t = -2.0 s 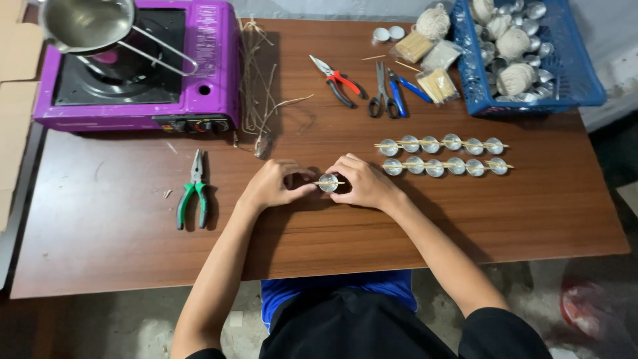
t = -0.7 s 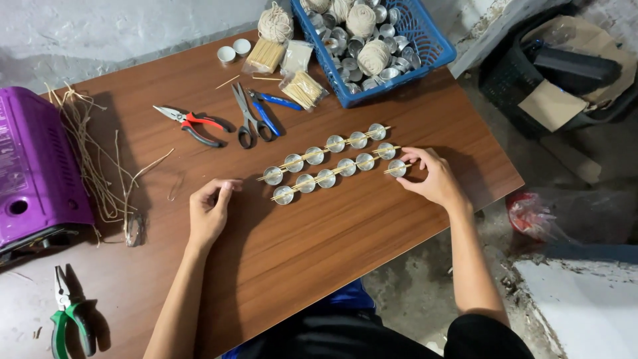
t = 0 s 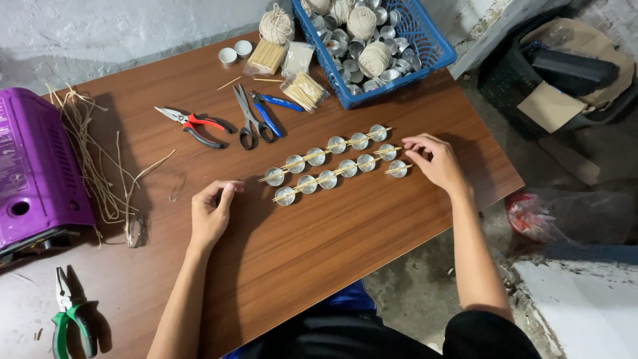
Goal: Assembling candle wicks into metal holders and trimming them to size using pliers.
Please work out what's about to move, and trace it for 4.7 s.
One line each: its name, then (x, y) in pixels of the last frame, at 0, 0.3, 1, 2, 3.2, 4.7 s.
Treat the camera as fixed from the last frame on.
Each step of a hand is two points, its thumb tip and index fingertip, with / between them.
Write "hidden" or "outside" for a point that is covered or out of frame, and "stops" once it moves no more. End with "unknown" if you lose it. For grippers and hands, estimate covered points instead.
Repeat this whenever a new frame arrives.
left hand: (232, 182)/(242, 186) (232, 182)/(243, 186) (235, 184)/(244, 187) (215, 209)/(228, 213) (226, 194)/(235, 199) (228, 197)/(238, 204)
right hand: (408, 153)/(403, 142) (400, 151)/(396, 144) (402, 147)/(396, 143) (416, 147)/(412, 139) (395, 47)/(389, 40) (407, 50)/(414, 63)

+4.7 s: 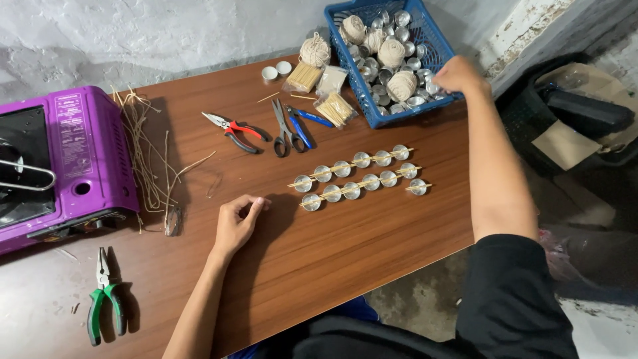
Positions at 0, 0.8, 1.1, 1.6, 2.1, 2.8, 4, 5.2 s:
empty metal tealight cup: (435, 86) (284, 193) (245, 227) (243, 234) stops
left hand: (261, 198)/(268, 206) (279, 226)/(264, 181) (248, 235)/(242, 214) (211, 195)/(200, 186) (217, 185)/(214, 179) (207, 177)/(204, 169) (224, 185)/(218, 181) (223, 187)/(219, 181)
right hand: (432, 80)/(438, 93) (302, 198)/(296, 199) (268, 230)/(264, 227) (257, 229)/(252, 225) (234, 184)/(232, 166) (221, 177)/(227, 157) (220, 180)/(215, 178) (218, 178)/(216, 177)

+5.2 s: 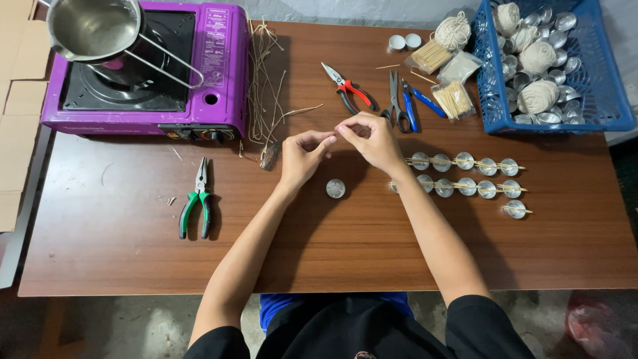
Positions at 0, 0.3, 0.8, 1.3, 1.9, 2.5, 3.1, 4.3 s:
short piece of candle wick: (335, 134) (334, 132) (341, 140) (339, 142) (331, 126) (323, 121) stops
blue-handled wire cutters: (417, 100) (417, 100) (417, 100) (417, 100) (417, 100) (415, 96) (416, 98) (345, 146)
left hand: (336, 139)/(335, 132) (336, 140)/(333, 131) (342, 149)/(339, 141) (340, 152)/(339, 146) (326, 132)/(323, 125) (320, 127)/(318, 123) stops
right hand: (339, 128)/(337, 127) (342, 126)/(338, 127) (344, 128)/(340, 128) (338, 127)/(336, 128) (346, 129)/(343, 121) (412, 115)/(429, 110) (409, 118)/(430, 108) (351, 136)/(335, 157)

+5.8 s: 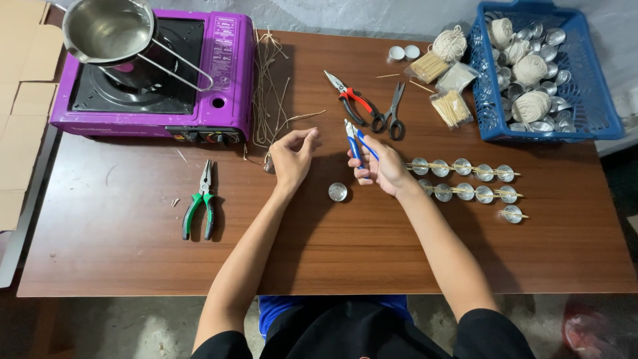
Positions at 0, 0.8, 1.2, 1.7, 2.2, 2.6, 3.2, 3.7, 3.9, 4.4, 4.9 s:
blue-handled wire cutters: (359, 144) (424, 116) (431, 115) (433, 122) stops
left hand: (317, 132)/(319, 130) (316, 134)/(314, 124) (318, 138)/(312, 121) (316, 138)/(316, 126) (318, 140)/(317, 129) (317, 141)/(316, 130) (319, 142)/(318, 131) stops
right hand: (364, 134)/(352, 156) (415, 125)/(424, 123) (422, 125)/(451, 116) (367, 135)/(368, 132) (355, 134)/(354, 129) (354, 134)/(359, 132) (353, 140)/(357, 137) (456, 135)/(458, 140) (460, 134)/(462, 132) (451, 126)/(453, 122) (452, 127)/(451, 126)

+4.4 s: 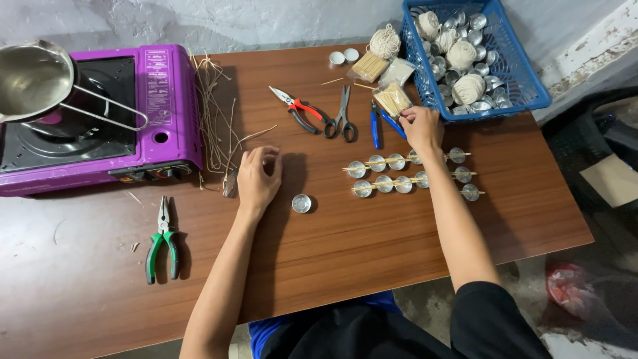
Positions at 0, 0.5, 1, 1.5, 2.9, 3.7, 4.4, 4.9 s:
short piece of candle wick: hidden hidden hidden hidden (302, 163) (307, 154) (311, 147) (315, 158)
pair of wooden toothpicks: hidden hidden (402, 117) (403, 120) (307, 167) (342, 148) (337, 152) (320, 158)
left hand: (278, 159)/(276, 154) (279, 160)/(277, 154) (278, 160)/(277, 154) (279, 160)/(277, 155) (303, 163)/(299, 158) (281, 155)/(275, 147) (312, 144)/(311, 148) (314, 155)/(318, 153)
right hand: (401, 120)/(402, 116) (401, 122)/(401, 121) (412, 126)/(411, 125) (407, 129)/(410, 127) (311, 173)/(309, 167) (346, 158)/(346, 154) (342, 161)/(342, 156) (325, 164)/(323, 160)

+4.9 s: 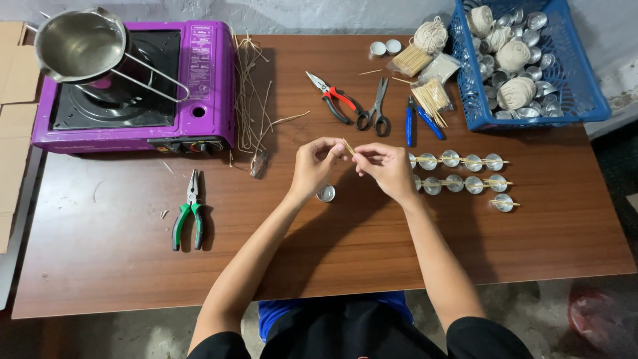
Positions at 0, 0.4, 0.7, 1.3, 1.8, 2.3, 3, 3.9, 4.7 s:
left hand: (344, 145)/(348, 143) (344, 146)/(349, 145) (347, 150)/(351, 149) (348, 151)/(349, 149) (344, 151)/(347, 150) (348, 153)/(349, 152) (350, 150)/(346, 148) (350, 154)/(350, 153) (342, 157)/(333, 159)

